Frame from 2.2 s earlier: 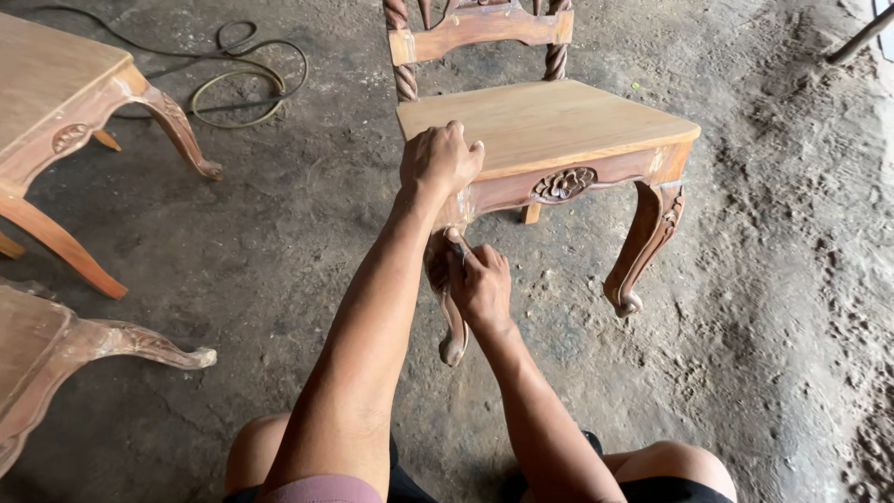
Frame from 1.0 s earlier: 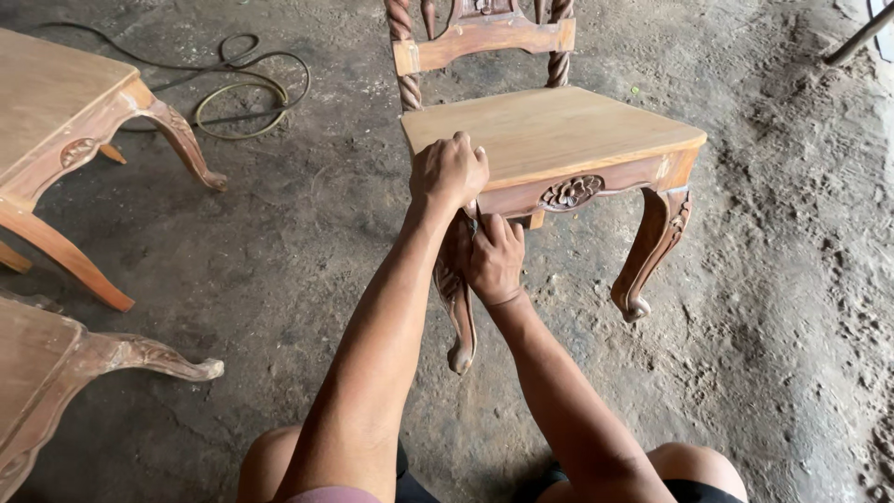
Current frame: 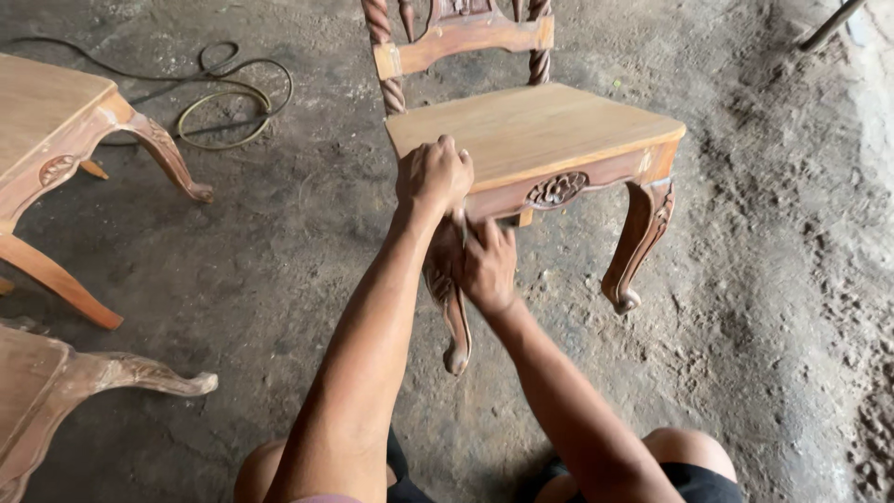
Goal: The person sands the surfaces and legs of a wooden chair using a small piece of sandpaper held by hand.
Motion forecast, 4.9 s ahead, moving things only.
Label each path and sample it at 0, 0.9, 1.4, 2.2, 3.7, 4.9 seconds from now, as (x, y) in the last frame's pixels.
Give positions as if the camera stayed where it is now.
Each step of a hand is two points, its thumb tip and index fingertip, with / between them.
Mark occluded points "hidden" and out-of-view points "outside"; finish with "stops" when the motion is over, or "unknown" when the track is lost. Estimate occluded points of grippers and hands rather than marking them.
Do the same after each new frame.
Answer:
right hand: (454, 249)/(456, 235) (450, 239)/(456, 209) (449, 241)/(453, 214) (460, 233)/(458, 205) stops

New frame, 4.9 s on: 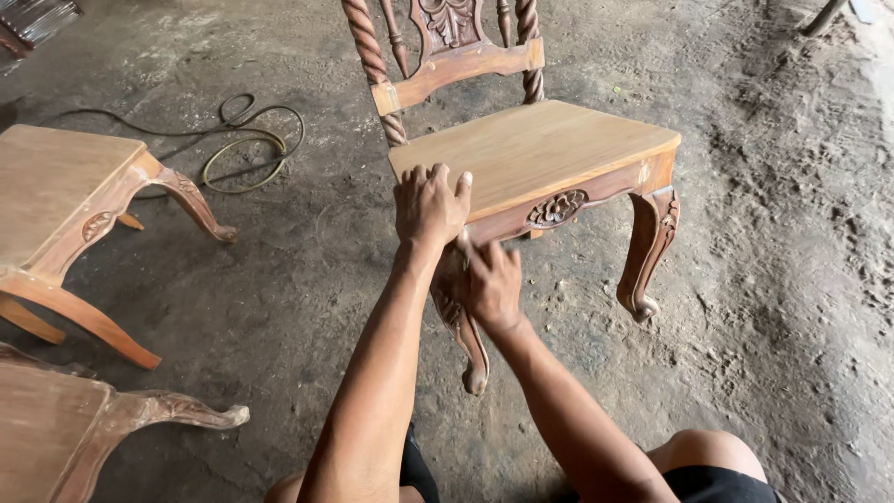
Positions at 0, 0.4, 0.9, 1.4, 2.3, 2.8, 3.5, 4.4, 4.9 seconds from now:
carved wooden chair: (528, 156) (530, 153) (527, 160) (530, 159) (524, 159) (520, 174) (491, 190) (470, 171) (464, 174)
small folded piece of sandpaper: (461, 257) (467, 245) (516, 244) (572, 202) (525, 249) (631, 259) (621, 266) (593, 247) (543, 225)
left hand: (465, 174)/(447, 182) (467, 178)/(441, 171) (463, 184)/(434, 174) (466, 185)/(436, 178) (458, 187)/(431, 180) (488, 252)/(444, 219) (465, 245)/(449, 196) (498, 193)/(461, 195) (491, 160)/(453, 150)
right hand: (460, 260)/(462, 231) (465, 258)/(467, 228) (515, 251)/(507, 250) (575, 199)/(569, 211) (532, 238)/(533, 261) (627, 272)/(645, 249) (628, 266)/(639, 259) (590, 244)/(607, 236) (537, 226)/(542, 226)

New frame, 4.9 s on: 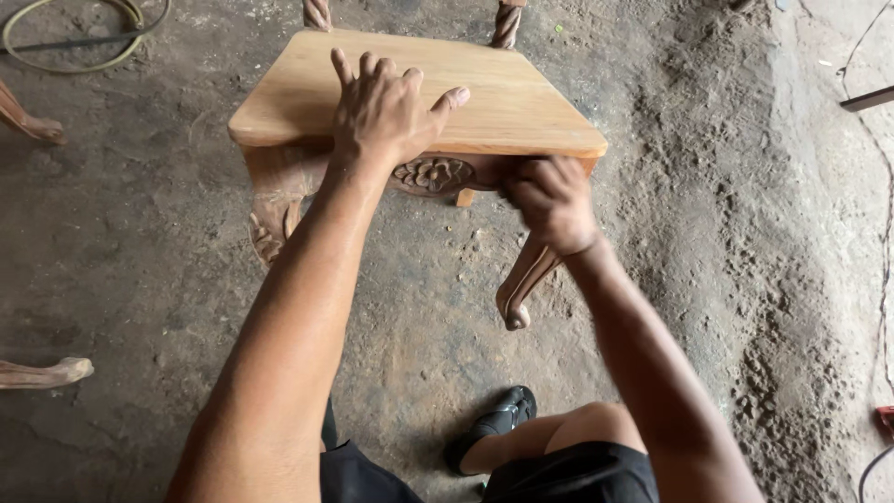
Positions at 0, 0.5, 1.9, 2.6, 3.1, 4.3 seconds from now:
carved wooden chair: (422, 106) (416, 104) (418, 101) (416, 98) (424, 97) (426, 85)
small folded piece of sandpaper: (514, 184) (517, 192) (481, 187) (571, 192) (596, 200) (551, 173)
left hand: (462, 94)/(409, 71) (456, 90)/(404, 77) (453, 100)/(400, 98) (452, 83)/(395, 80) (446, 88)/(399, 114) (452, 82)/(405, 80)
right hand: (506, 185)/(514, 186) (504, 184)/(512, 189) (472, 189)/(466, 184) (558, 174)/(578, 185) (614, 190)/(620, 181) (557, 180)/(564, 144)

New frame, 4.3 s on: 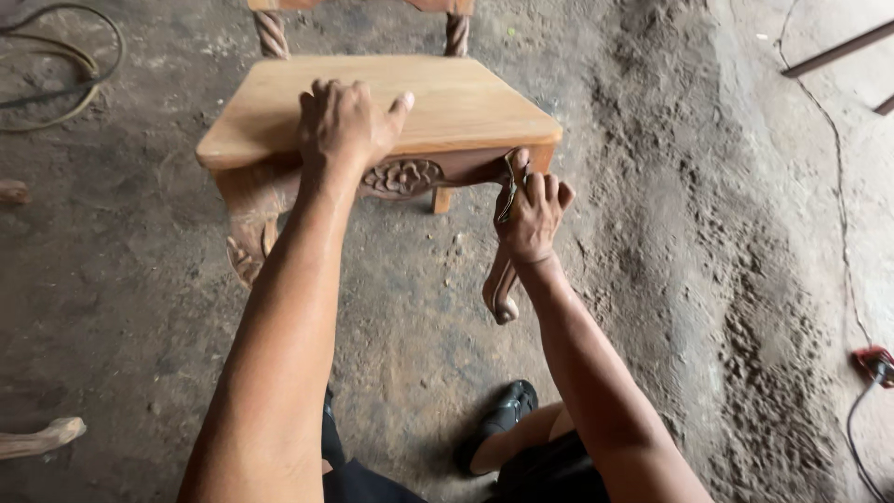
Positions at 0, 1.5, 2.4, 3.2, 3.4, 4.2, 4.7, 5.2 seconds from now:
carved wooden chair: (384, 116) (393, 138) (391, 125) (390, 122) (394, 132) (396, 131) (397, 113) (396, 124)
small folded piece of sandpaper: (508, 189) (573, 257) (527, 217) (519, 207) (521, 201) (515, 234) (513, 206) (514, 190)
left hand: (408, 112)/(364, 112) (397, 110)/(359, 125) (407, 114)/(369, 142) (403, 113)/(353, 89) (405, 131)/(354, 111) (413, 124)/(359, 112) (414, 111)/(371, 100) (405, 116)/(356, 109)
right hand: (514, 195)/(516, 161) (574, 246)/(564, 253) (530, 215)/(535, 183) (522, 225)/(536, 190) (527, 209)/(532, 177) (523, 214)/(534, 186) (512, 214)/(526, 183) (517, 195)/(528, 161)

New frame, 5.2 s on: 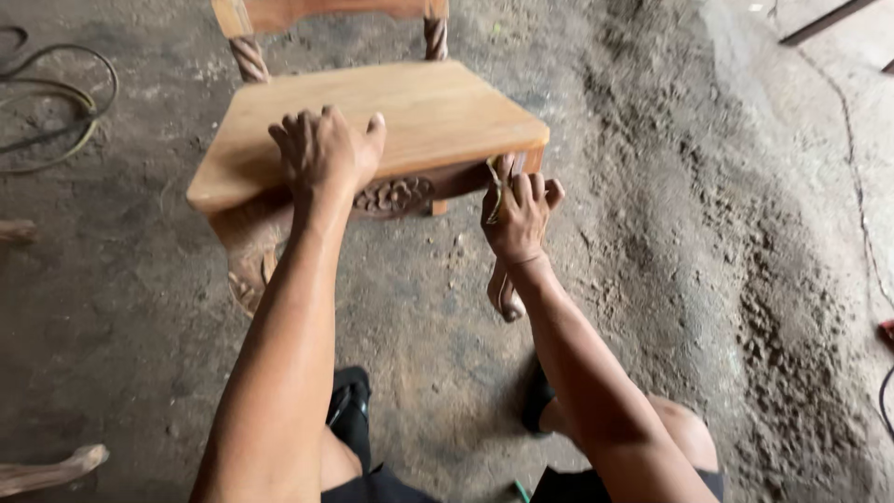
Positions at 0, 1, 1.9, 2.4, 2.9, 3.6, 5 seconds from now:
small folded piece of sandpaper: (494, 189) (488, 226) (494, 210) (537, 177) (521, 198) (442, 132) (457, 166)
left hand: (377, 126)/(329, 124) (375, 129)/(326, 122) (376, 111)/(323, 107) (376, 117)/(328, 121) (372, 113)/(325, 115) (408, 143)/(380, 92) (437, 158)/(473, 142)
right hand: (499, 194)/(505, 158) (493, 218)/(494, 189) (499, 201)/(499, 179) (525, 168)/(521, 146) (528, 180)/(514, 159) (434, 128)/(458, 100) (491, 205)/(515, 173)

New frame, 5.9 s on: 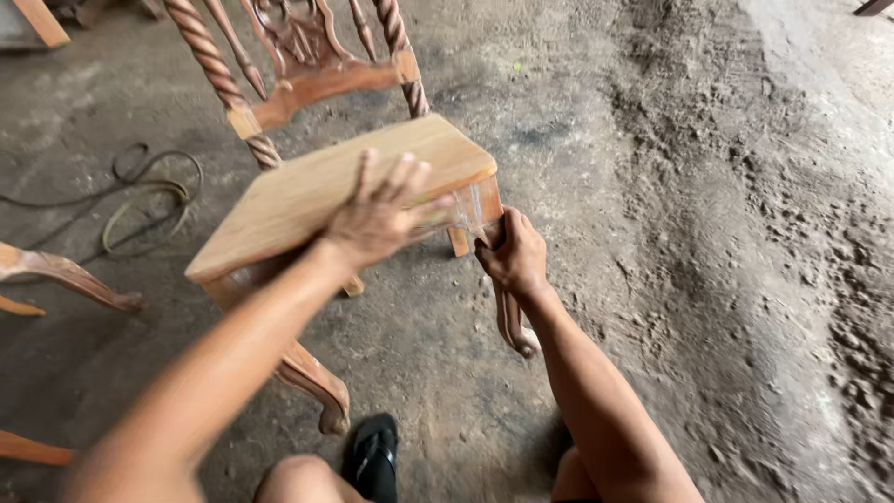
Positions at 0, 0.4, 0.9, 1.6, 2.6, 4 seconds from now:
carved wooden chair: (352, 196) (354, 199) (355, 200) (357, 195) (351, 196) (329, 223)
small folded piece of sandpaper: (430, 212) (482, 189) (441, 214) (195, 282) (313, 256) (420, 189)
left hand: (411, 207)/(454, 199) (457, 193)/(505, 185) (423, 204)/(465, 199) (214, 301)/(234, 264) (299, 259)/(323, 240) (418, 205)/(409, 195)
right hand: (481, 245)/(498, 211) (484, 253)/(501, 215) (485, 250)/(502, 217) (483, 246)/(501, 227) (476, 248)/(492, 221) (417, 197)/(425, 164)

